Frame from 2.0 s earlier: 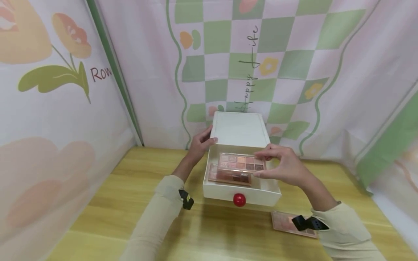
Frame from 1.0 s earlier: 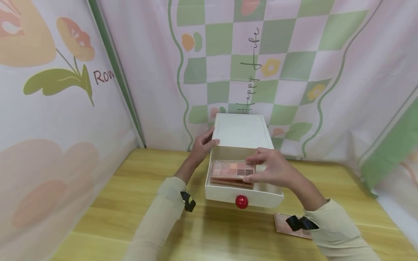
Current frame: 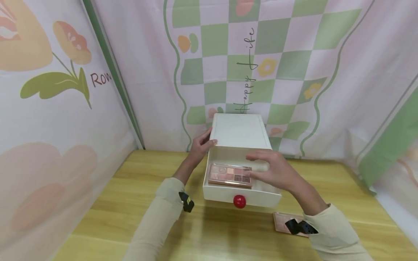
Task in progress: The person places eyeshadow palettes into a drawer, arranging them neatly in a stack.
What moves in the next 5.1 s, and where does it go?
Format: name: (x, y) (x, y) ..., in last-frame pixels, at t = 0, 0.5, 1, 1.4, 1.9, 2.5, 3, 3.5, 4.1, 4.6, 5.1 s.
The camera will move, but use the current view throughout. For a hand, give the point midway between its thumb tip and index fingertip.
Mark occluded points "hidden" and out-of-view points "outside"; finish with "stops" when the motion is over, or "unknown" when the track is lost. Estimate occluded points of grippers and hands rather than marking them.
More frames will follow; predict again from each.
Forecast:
right hand: (255, 165) (269, 165) (288, 174) (302, 186) (310, 202) (315, 223) (316, 227) (315, 228) (316, 230) (316, 229) (321, 223)

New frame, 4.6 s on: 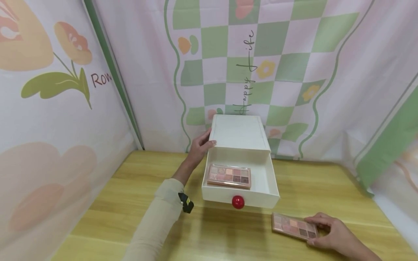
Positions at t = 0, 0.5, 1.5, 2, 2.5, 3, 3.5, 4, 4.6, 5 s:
pink eyeshadow palette: (295, 227) (297, 221) (304, 202) (308, 190) (297, 180) (273, 173) (248, 172) (232, 171) (229, 171) (229, 173)
right hand: (314, 230) (319, 224) (328, 206) (333, 195) (322, 184) (295, 176) (269, 175) (253, 173) (248, 174) (252, 166)

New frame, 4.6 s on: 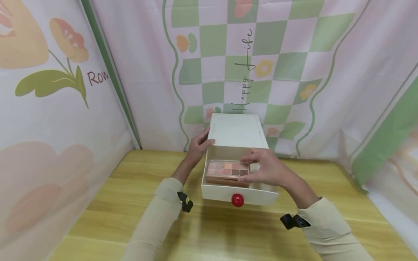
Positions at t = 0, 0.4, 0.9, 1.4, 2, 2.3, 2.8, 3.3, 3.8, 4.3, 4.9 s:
pink eyeshadow palette: (228, 170) (228, 171) (228, 172) (228, 172) (228, 172) (228, 172) (228, 172) (228, 168) (228, 159) (228, 153) hidden
white drawer with red knob: (239, 180) (239, 180) (239, 180) (239, 180) (239, 180) (239, 180) (239, 180) (239, 177) (239, 167) (238, 160) (238, 154)
right hand: (247, 172) (251, 165) (261, 171) (267, 194) (256, 213) (248, 210) (240, 203) (242, 196) (242, 184) (242, 174) (242, 164)

